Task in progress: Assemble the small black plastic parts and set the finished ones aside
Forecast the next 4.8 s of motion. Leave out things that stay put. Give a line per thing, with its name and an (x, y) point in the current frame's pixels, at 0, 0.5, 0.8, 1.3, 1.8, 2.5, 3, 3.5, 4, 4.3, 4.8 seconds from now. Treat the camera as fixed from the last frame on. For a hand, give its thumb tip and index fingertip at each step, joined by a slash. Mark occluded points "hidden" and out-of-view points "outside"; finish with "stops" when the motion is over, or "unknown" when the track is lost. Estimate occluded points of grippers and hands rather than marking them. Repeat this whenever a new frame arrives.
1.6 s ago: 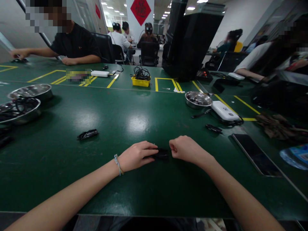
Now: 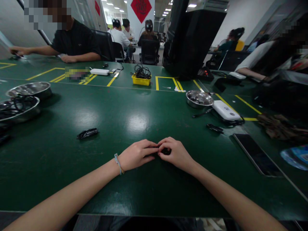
black plastic clip-like part: (163, 151) (163, 152) (163, 152) (160, 156) (161, 161) (164, 164) (164, 170) (164, 170) (158, 150) stops
left hand: (154, 157)/(160, 151) (154, 158)/(160, 151) (154, 158)/(160, 151) (155, 164)/(160, 157) (157, 170)/(161, 162) (158, 171)/(162, 165) (158, 176)/(164, 169) (158, 176)/(164, 169) (153, 160)/(157, 153) (152, 157)/(156, 151) (153, 158)/(156, 151)
right hand: (160, 153)/(160, 154) (160, 153)/(160, 155) (160, 153)/(160, 155) (163, 146)/(160, 147) (154, 146)/(155, 144) (148, 147)/(145, 142) (149, 143)/(149, 143) (149, 143)/(149, 144) (164, 147)/(163, 148) (160, 153)/(159, 154) (159, 151)/(158, 153)

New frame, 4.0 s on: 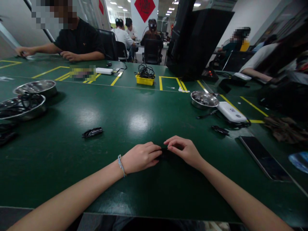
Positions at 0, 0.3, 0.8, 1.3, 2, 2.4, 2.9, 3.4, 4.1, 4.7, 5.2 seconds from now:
black plastic clip-like part: (164, 151) (163, 150) (163, 150) (164, 150) (163, 149) (164, 148) (190, 143) (213, 138) (218, 134) (222, 134) (222, 134)
black plastic clip-like part: (92, 133) (92, 133) (92, 133) (92, 133) (92, 133) (92, 133) (92, 133) (92, 133) (107, 133) (160, 139) (159, 133)
left hand: (158, 160)/(162, 154) (157, 158)/(161, 151) (158, 158)/(161, 151) (157, 158)/(161, 151) (157, 156)/(161, 150) (158, 155)/(162, 150) (187, 148)/(192, 144) (182, 149)/(191, 138) (113, 136)/(107, 124) (160, 145)/(160, 128) (156, 136)/(157, 128)
right hand: (169, 148)/(168, 149) (165, 153)/(164, 155) (164, 152)/(163, 154) (165, 157)/(162, 153) (166, 156)/(163, 153) (168, 155)/(164, 152) (196, 149)/(192, 146) (216, 143)/(219, 137) (212, 140)/(209, 138) (160, 140)/(159, 132) (162, 141)/(161, 133)

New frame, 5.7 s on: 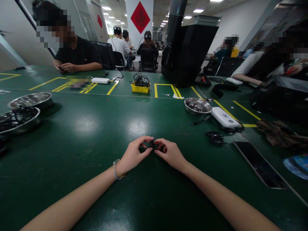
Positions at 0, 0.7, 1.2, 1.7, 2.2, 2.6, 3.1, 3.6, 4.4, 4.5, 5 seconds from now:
black plastic clip-like part: (153, 146) (149, 145) (156, 157) (154, 157) (152, 158) (152, 158) (152, 158) (153, 158) (158, 157) stops
left hand: (151, 149)/(153, 139) (149, 149)/(151, 141) (152, 162)/(158, 152) (155, 165)/(158, 156) (155, 165)/(158, 156) (155, 164)/(159, 155) (155, 165)/(158, 156) (154, 165)/(160, 153) (154, 165)/(159, 157) stops
right hand: (156, 152)/(154, 143) (158, 146)/(156, 146) (166, 148)/(167, 148) (157, 157)/(157, 158) (158, 160)/(157, 160) (156, 161)/(155, 162) (158, 158)/(156, 159) (157, 159)/(156, 161) (166, 151)/(164, 149) (166, 152)/(164, 147) (175, 155)/(174, 157)

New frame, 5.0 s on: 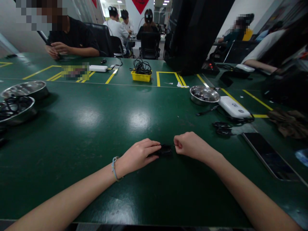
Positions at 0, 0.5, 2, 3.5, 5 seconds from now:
black plastic clip-like part: (162, 150) (161, 149) (161, 149) (160, 150) (187, 146)
left hand: (157, 157)/(163, 149) (157, 155)/(162, 148) (157, 157)/(162, 149) (158, 157)/(162, 150) (181, 151)/(186, 146)
right hand: (179, 146)/(178, 148) (164, 151)/(162, 152) (176, 129)/(174, 130) (166, 150)/(164, 153) (191, 151)/(186, 147)

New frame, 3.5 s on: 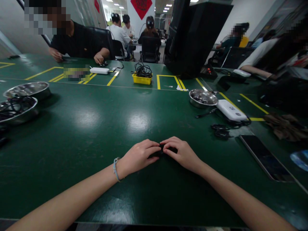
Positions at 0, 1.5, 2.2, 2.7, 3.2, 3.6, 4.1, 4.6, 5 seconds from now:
black plastic clip-like part: (161, 150) (186, 147) (227, 145) (239, 138) (234, 144) stops
black plastic clip-like part: (219, 128) (219, 128) (219, 128) (219, 128) (189, 127) (148, 141) (155, 141) (155, 144) (155, 146)
left hand: (158, 157)/(162, 150) (181, 153)/(185, 147) (214, 152)/(219, 140) (178, 155)/(184, 145) (155, 151)/(163, 145) (149, 146)/(155, 135) (153, 144)/(160, 134) (152, 147)/(157, 138) (153, 149)/(157, 142)
right hand: (165, 151)/(164, 154) (190, 152)/(185, 149) (228, 153)/(227, 145) (229, 136)/(226, 132) (190, 133)/(187, 129) (159, 149)/(152, 144) (159, 149)/(159, 145) (163, 145)/(161, 145) (174, 149)/(174, 149)

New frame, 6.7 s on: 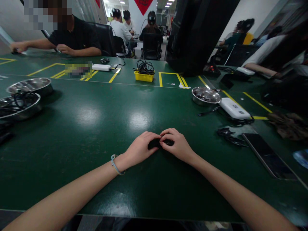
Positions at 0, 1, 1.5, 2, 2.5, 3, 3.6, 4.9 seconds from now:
thin metal pin: (181, 146) (181, 146) (181, 146) (180, 146) (170, 140) hidden hidden hidden
right hand: (162, 143)/(161, 144) (161, 144)/(160, 145) (174, 138)/(172, 139) (184, 146)/(183, 147) (173, 142)/(171, 142) (164, 142)/(161, 144) (164, 143)/(162, 145) (167, 147)/(167, 146)

